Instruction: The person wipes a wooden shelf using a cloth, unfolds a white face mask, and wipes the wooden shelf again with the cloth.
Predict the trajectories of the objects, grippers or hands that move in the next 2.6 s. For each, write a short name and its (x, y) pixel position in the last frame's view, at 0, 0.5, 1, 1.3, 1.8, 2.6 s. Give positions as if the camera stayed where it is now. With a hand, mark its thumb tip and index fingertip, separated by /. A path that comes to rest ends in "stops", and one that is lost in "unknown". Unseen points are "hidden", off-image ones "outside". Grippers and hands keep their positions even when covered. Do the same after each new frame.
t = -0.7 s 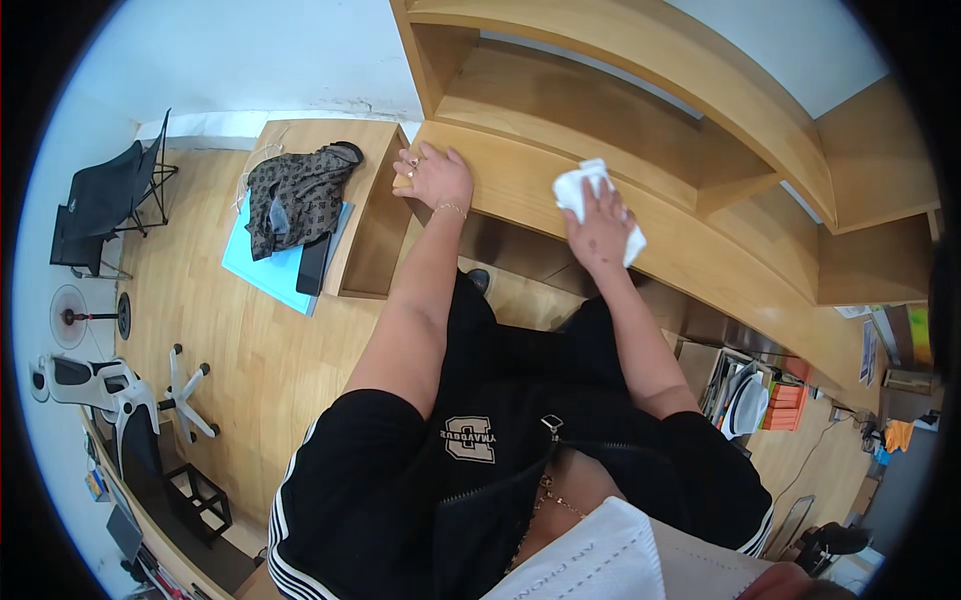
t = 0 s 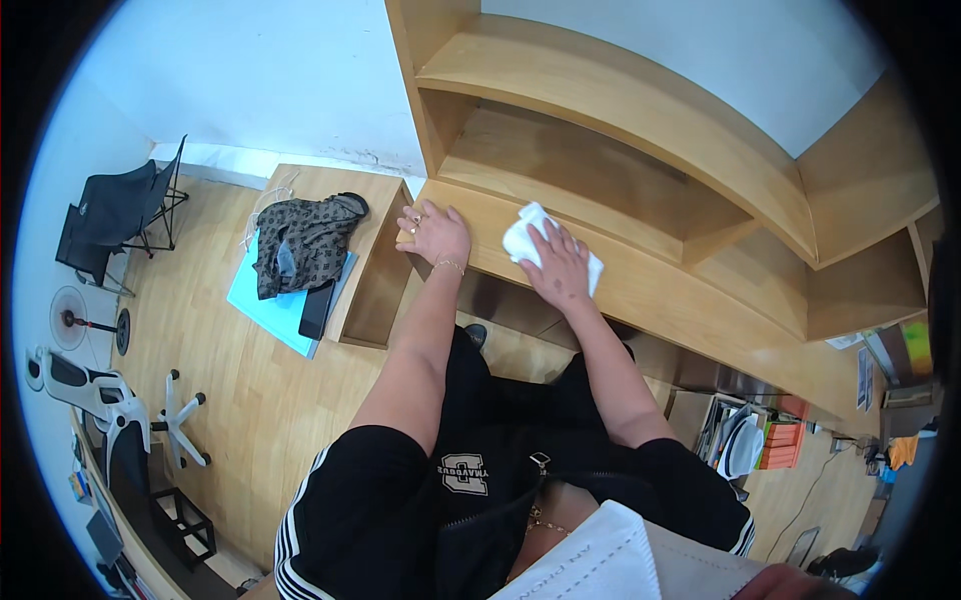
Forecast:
white cloth: (550, 247) (695, 304) (753, 330) (727, 317) (673, 294) (549, 250)
right hand: (524, 262)/(535, 227) (679, 303)/(694, 280) (742, 318)/(760, 318) (714, 308)/(736, 303) unknown

